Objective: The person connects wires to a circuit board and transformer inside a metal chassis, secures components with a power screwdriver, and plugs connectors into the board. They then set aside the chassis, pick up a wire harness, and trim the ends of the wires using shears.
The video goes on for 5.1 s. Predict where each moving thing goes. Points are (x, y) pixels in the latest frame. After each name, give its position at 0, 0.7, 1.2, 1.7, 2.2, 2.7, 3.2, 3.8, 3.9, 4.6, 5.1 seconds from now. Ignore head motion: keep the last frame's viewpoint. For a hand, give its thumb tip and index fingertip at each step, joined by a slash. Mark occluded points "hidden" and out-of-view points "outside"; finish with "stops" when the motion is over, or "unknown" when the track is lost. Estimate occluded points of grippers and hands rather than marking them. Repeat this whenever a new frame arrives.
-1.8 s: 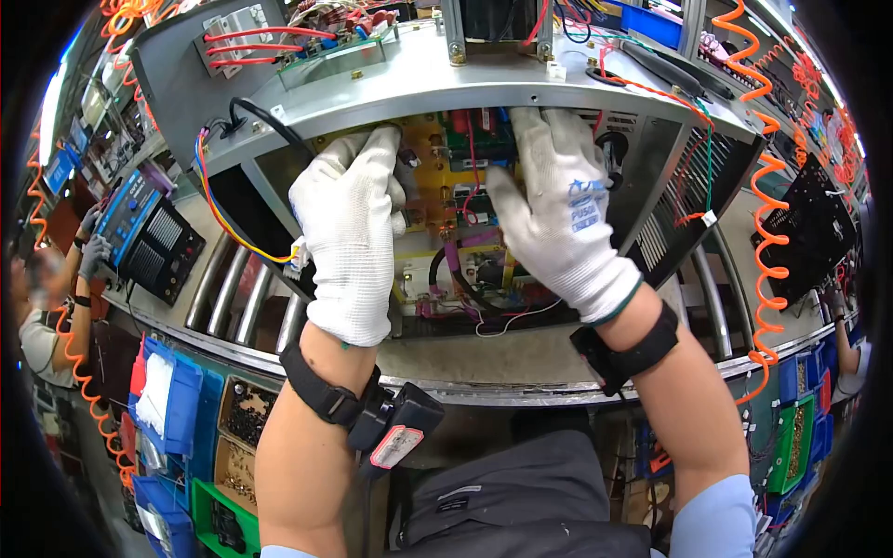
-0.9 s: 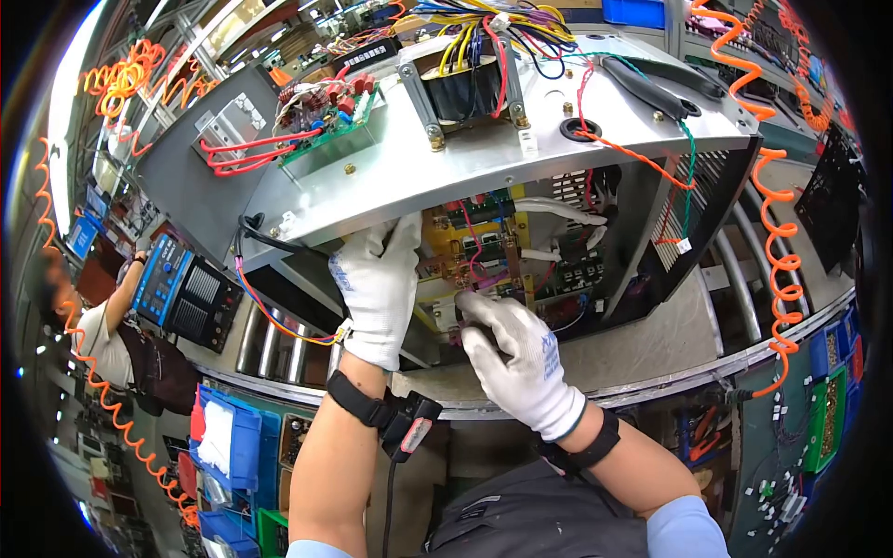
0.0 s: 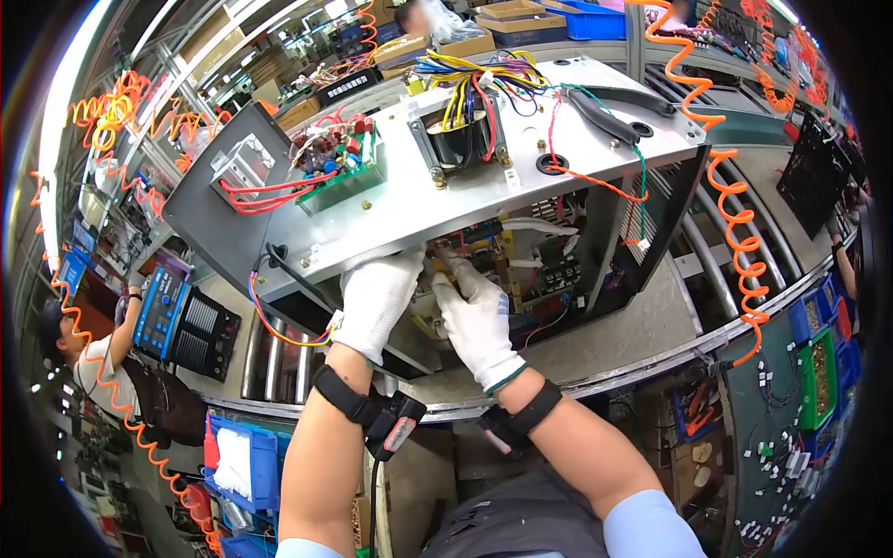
orange and black power screwdriver: hidden hidden hidden hidden hidden hidden (661, 475) (600, 493) (577, 476) (554, 495) (506, 520)
left hand: (400, 268)/(415, 235) (406, 280)/(405, 274) (404, 297)/(402, 276) (412, 257)/(396, 256) (391, 261)/(392, 250) (502, 405)/(493, 401) (494, 436)/(490, 427) (414, 529)/(417, 527) (376, 542)/(380, 538) outside (273, 529)/(276, 522)
right hand: (432, 280)/(430, 264) (427, 272)/(430, 271) (500, 354)/(503, 332) outside (659, 507)/(659, 509) (692, 419)/(702, 418) (661, 468)/(654, 472) (600, 522)/(603, 507) (583, 508)/(585, 488) (548, 491)/(548, 493) outside/(529, 514)

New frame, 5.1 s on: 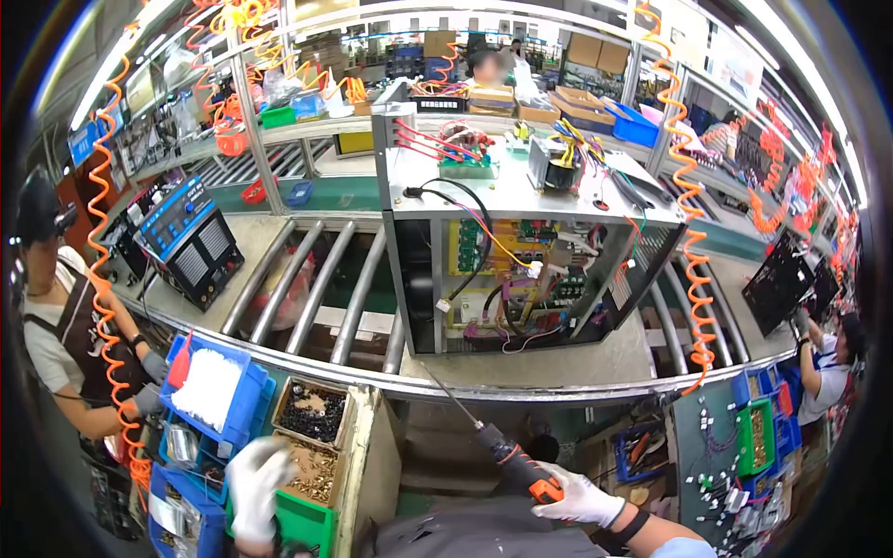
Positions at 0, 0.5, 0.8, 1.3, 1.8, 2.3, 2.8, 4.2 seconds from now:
orange and black power screwdriver: (522, 467) (578, 487) (579, 480) (585, 467) (590, 461) (579, 451) (590, 430) (564, 406)
left hand: (283, 452)/(283, 447) (498, 352)/(502, 364) (494, 352)/(498, 363) (502, 342)/(504, 350) (518, 347)/(512, 353) (497, 265)/(494, 246) (492, 243)/(476, 217) (497, 245)/(489, 247)
right hand: (536, 512)/(538, 467) (585, 528)/(598, 480) (589, 521)/(598, 476) (599, 508)/(609, 464) (605, 496)/(616, 457) (581, 496)/(595, 450) (596, 471)/(602, 433) (576, 449)/(577, 409)

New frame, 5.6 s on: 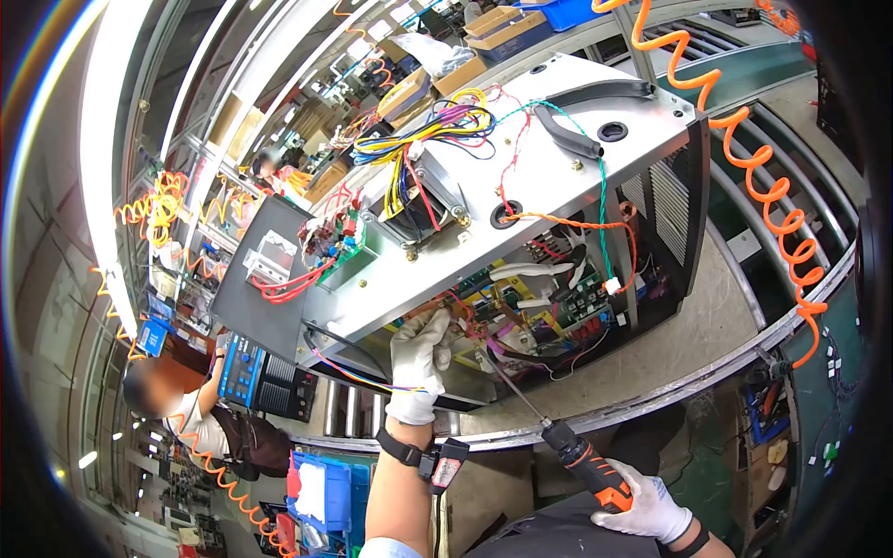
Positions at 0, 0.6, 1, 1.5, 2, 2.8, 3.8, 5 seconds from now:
orange and black power screwdriver: (587, 465) (585, 470) (565, 461) (541, 442) (532, 439) (522, 449) (512, 477) (489, 473)
left hand: (442, 314)/(442, 312) (444, 321)/(440, 313) (421, 326)/(415, 320) (421, 323)/(418, 316) (419, 323)/(412, 314) (416, 325)/(405, 302) (422, 312)/(412, 303) (423, 313)/(406, 306)
right hand: (591, 525)/(611, 464) (587, 529)/(607, 470) (574, 516)/(588, 460) (550, 489)/(563, 438) (539, 486)/(554, 437) (521, 501)/(544, 451) (527, 513)/(508, 489) (485, 518)/(496, 478)

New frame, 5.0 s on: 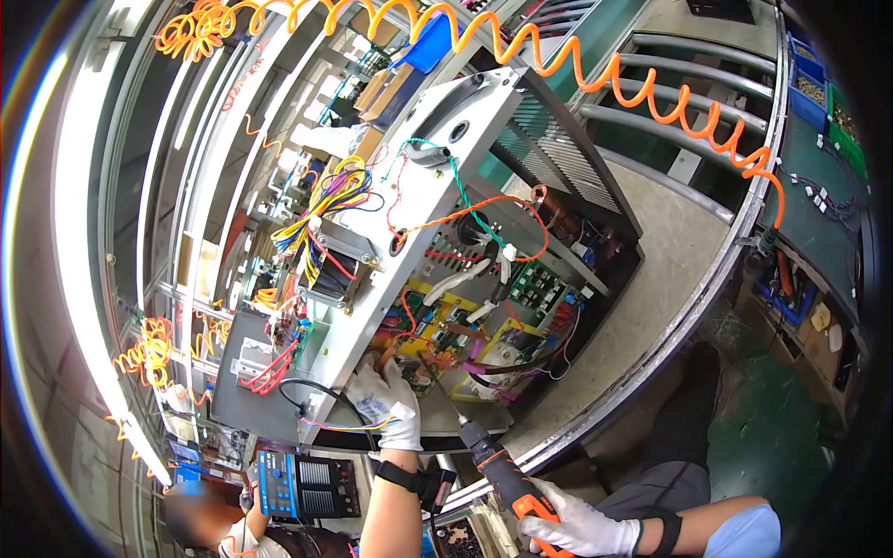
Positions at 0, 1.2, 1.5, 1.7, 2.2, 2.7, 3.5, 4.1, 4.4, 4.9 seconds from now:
orange and black power screwdriver: (508, 483) (558, 498) (589, 509) (620, 519) (607, 550) outside (595, 534) (554, 461) (541, 466) (531, 465)
left hand: (392, 362)/(375, 361) (396, 372)/(369, 360) (444, 394)/(479, 392) (462, 386)/(514, 374) (472, 410)/(494, 398) (452, 426)/(472, 412) (412, 411)/(402, 394) (396, 370)/(354, 349) (399, 363)/(355, 349) (397, 363)/(357, 354)
right hand: (522, 528)/(520, 486) (582, 542)/(575, 500) (619, 553)/(606, 502) outside/(647, 507) outside/(629, 550) outside/(621, 552) outside/(609, 530) (585, 505)/(576, 449) (570, 509)/(564, 454) (558, 509)/(553, 456)

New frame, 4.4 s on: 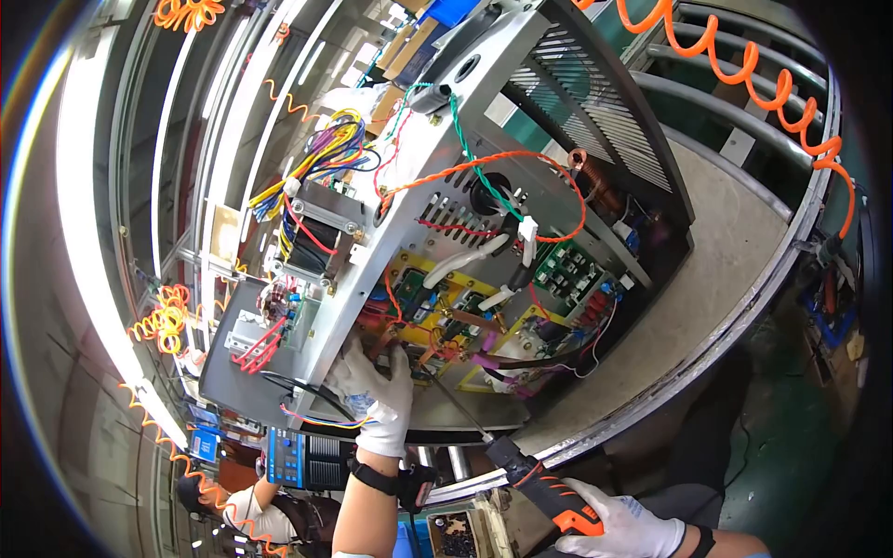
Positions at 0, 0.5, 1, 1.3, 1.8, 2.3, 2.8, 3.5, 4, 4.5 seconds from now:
orange and black power screwdriver: (544, 490) (532, 488) (525, 489) (522, 489) (515, 506) (498, 515) (489, 514) (494, 507) (504, 501) (492, 505)
right hand: (565, 544)/(573, 478) (551, 543)/(560, 479) (544, 544)/(551, 484) (538, 550)/(558, 481) (541, 549)/(520, 516) (532, 556)/(499, 531) (511, 557)/(496, 516) (518, 555)/(510, 509) (517, 535)/(504, 513) outside/(507, 512)

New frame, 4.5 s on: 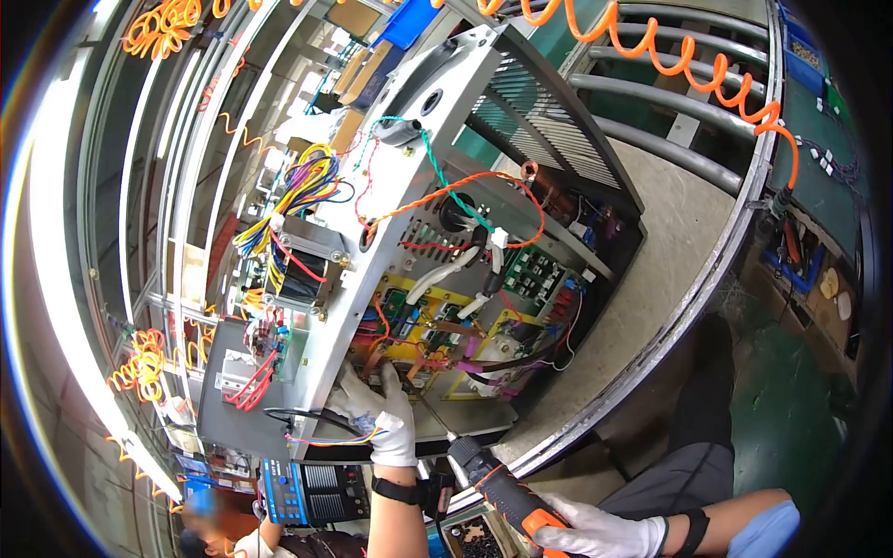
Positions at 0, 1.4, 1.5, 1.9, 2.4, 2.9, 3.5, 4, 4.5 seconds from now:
orange and black power screwdriver: (507, 494) (507, 493) (508, 493) (506, 495) (502, 496) (498, 498) (492, 497) (496, 496) (514, 513)
left hand: (386, 369)/(338, 358) (383, 370)/(336, 357) (383, 369)/(336, 356) (384, 368)/(340, 356) (384, 369)/(340, 357) (381, 371)/(337, 358) (382, 371)/(337, 356) (384, 377)/(344, 364) (482, 512)/(478, 504)
right hand: (541, 539)/(522, 499) (540, 537)/(525, 492) (540, 537)/(524, 495) (537, 540)/(522, 494) (530, 544)/(520, 497) (520, 551)/(516, 492) (510, 554)/(508, 493) (511, 557)/(512, 487) (521, 556)/(510, 517)

